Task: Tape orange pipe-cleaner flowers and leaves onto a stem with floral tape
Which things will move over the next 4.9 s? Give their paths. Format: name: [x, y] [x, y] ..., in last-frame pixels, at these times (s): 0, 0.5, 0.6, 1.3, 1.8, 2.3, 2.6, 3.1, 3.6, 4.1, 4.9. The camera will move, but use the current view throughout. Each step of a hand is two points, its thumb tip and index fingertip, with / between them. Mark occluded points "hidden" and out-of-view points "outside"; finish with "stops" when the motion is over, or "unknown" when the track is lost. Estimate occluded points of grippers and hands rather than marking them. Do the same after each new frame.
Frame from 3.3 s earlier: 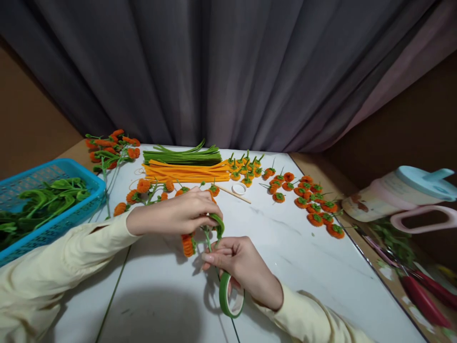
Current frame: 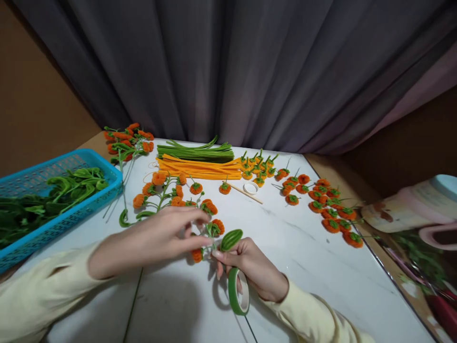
orange pipe-cleaner flower stem: [209, 238] [207, 244] [207, 243] [206, 250] [205, 254] [206, 255] [206, 254] [212, 253] [224, 224] [244, 198] [235, 203]
green floral tape roll: [239, 292] [237, 292] [234, 294] [237, 300] [238, 304] [237, 303] [237, 301] [251, 310] [260, 294] [256, 265] [245, 260]
green pipe-cleaner leaf: [231, 239] [227, 237] [225, 237] [220, 245] [219, 251] [220, 249] [222, 252] [219, 240] [214, 224] [230, 203] [222, 215]
left hand: [208, 237]/[208, 229] [229, 243]/[241, 241] [230, 244]/[234, 252] [225, 250]/[229, 256] [218, 257]/[223, 263] [209, 271]/[211, 272] [210, 261]/[213, 269] [217, 261]/[215, 278] [222, 253]/[246, 265] [234, 207]/[237, 203] [233, 221]/[236, 221]
right hand: [213, 252]/[217, 276] [211, 256]/[215, 276] [209, 259]/[214, 277] [210, 273]/[213, 282] [211, 284]/[214, 292] [211, 276]/[211, 287] [216, 276]/[215, 291] [225, 279]/[223, 289] [234, 252]/[232, 267] [243, 222]/[247, 245] [233, 223]/[233, 239]

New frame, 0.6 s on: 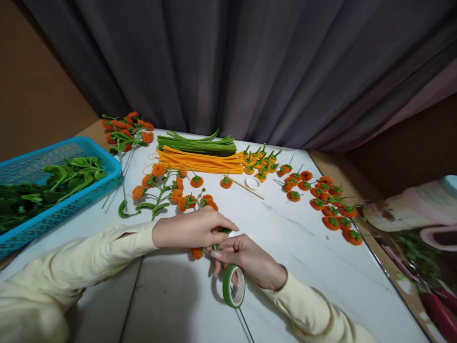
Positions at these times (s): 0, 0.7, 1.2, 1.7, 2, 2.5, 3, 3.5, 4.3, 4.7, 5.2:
orange pipe-cleaner flower stem: [208, 236] [206, 243] [206, 246] [206, 247] [207, 246] [213, 246] [226, 217] [248, 192] [238, 197] [239, 197] [235, 198]
green floral tape roll: [233, 286] [237, 292] [238, 296] [237, 294] [236, 293] [250, 302] [261, 287] [258, 259] [246, 254] [248, 255] [249, 256]
green pipe-cleaner leaf: [226, 231] [221, 238] [219, 244] [220, 243] [223, 245] [220, 233] [216, 217] [233, 197] [223, 209] [223, 211] [222, 214]
left hand: [231, 238]/[235, 246] [226, 243]/[229, 249] [219, 250]/[223, 256] [209, 264]/[211, 264] [210, 253]/[213, 262] [218, 254]/[216, 271] [224, 247]/[248, 259] [237, 200]/[240, 197] [235, 215]/[238, 215] [227, 217]/[242, 215] [233, 217]/[237, 214]
right hand: [210, 252]/[214, 269] [210, 266]/[213, 273] [211, 276]/[213, 283] [211, 269]/[211, 279] [217, 269]/[215, 283] [225, 272]/[223, 281] [236, 246]/[233, 260] [246, 216]/[249, 240] [235, 217]/[234, 233] [237, 217]/[237, 232] [236, 218]/[239, 234]

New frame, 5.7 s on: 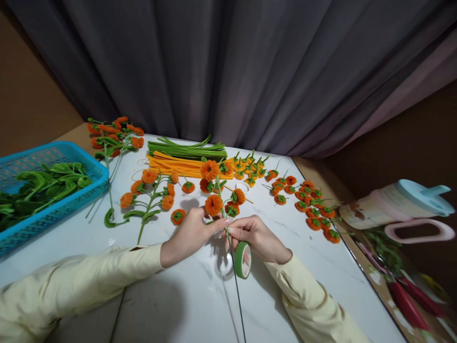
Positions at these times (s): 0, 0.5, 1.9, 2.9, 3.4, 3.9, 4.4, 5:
orange pipe-cleaner flower stem: [222, 204] [221, 207] [226, 197] [237, 192] [231, 195] [219, 201] [221, 203] [227, 205]
green floral tape roll: [243, 260] [250, 265] [239, 264] [242, 267] [245, 269] [241, 271] [242, 273] [233, 275]
green pipe-cleaner leaf: [211, 221] hidden [246, 215] [217, 216] [213, 217] [204, 216] [202, 221] [206, 233]
left hand: [231, 219]/[224, 225] [232, 225]/[221, 229] [238, 213]/[227, 217] [226, 230]/[238, 221] [225, 217]/[232, 228] [225, 222]/[208, 234] [225, 225]/[213, 236] [222, 235]/[227, 246]
right hand: [227, 228]/[223, 242] [229, 236]/[226, 247] [226, 226]/[225, 243] [230, 225]/[227, 240] [226, 226]/[223, 244] [220, 232]/[220, 250] [222, 241]/[220, 256] [241, 264]/[226, 270]

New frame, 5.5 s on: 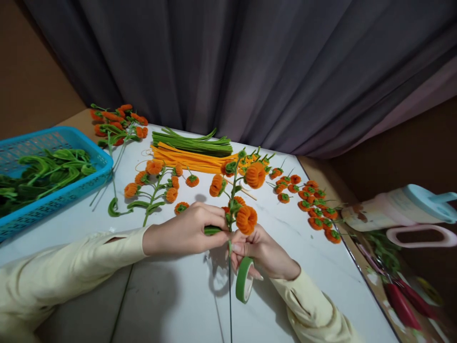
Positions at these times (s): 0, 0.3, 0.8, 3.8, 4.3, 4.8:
orange pipe-cleaner flower stem: [233, 202] [237, 204] [232, 201] [222, 190] [217, 210] [220, 196]
green floral tape roll: [244, 280] [254, 285] [242, 283] [240, 290] [236, 294] [241, 294]
left hand: [226, 232]/[227, 245] [233, 238]/[237, 250] [229, 235]/[227, 248] unknown
right hand: [230, 246]/[231, 263] [232, 249]/[232, 267] [228, 245]/[229, 264] [225, 257]/[222, 275] [226, 258]/[219, 273] [228, 244]/[224, 266]

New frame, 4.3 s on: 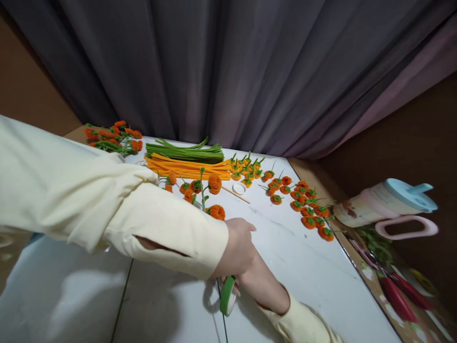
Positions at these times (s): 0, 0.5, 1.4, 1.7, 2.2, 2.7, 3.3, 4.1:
orange pipe-cleaner flower stem: [209, 214] [211, 200] [214, 208] [215, 208] [212, 208] stops
green floral tape roll: [228, 296] [232, 295] [230, 292] [230, 294] [230, 296] [231, 298] [229, 286] [231, 283]
right hand: [219, 262]/[213, 277] [219, 247]/[216, 269] [220, 242]/[213, 259] [219, 241]/[210, 259] [219, 242]/[206, 260] [210, 247]/[210, 249] [215, 243]/[220, 266] [216, 239]/[218, 255]

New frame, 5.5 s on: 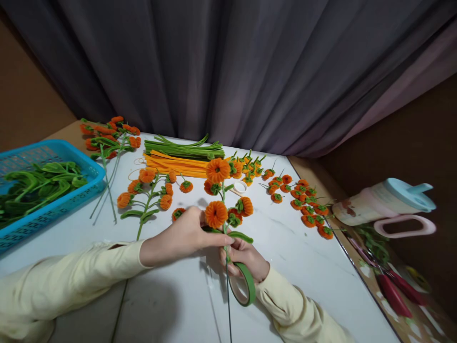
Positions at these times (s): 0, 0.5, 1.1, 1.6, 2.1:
orange pipe-cleaner flower stem: [224, 207] [232, 215] [228, 208] [232, 204] [231, 209]
green floral tape roll: [241, 283] [250, 299] [251, 297] [244, 289] [247, 284]
green pipe-cleaner leaf: [211, 229] [211, 237] [211, 250] hidden hidden
curled green pipe-cleaner leaf: [241, 236] [252, 278] [254, 229] [253, 224] [247, 229]
left hand: [233, 240]/[227, 241] [232, 267]/[238, 252] [218, 241]/[237, 224] [238, 228]/[227, 233] [237, 239]/[216, 233]
right hand: [224, 247]/[223, 260] [226, 259]/[224, 273] [230, 246]/[225, 264] [231, 235]/[222, 248] [230, 246]/[239, 270]

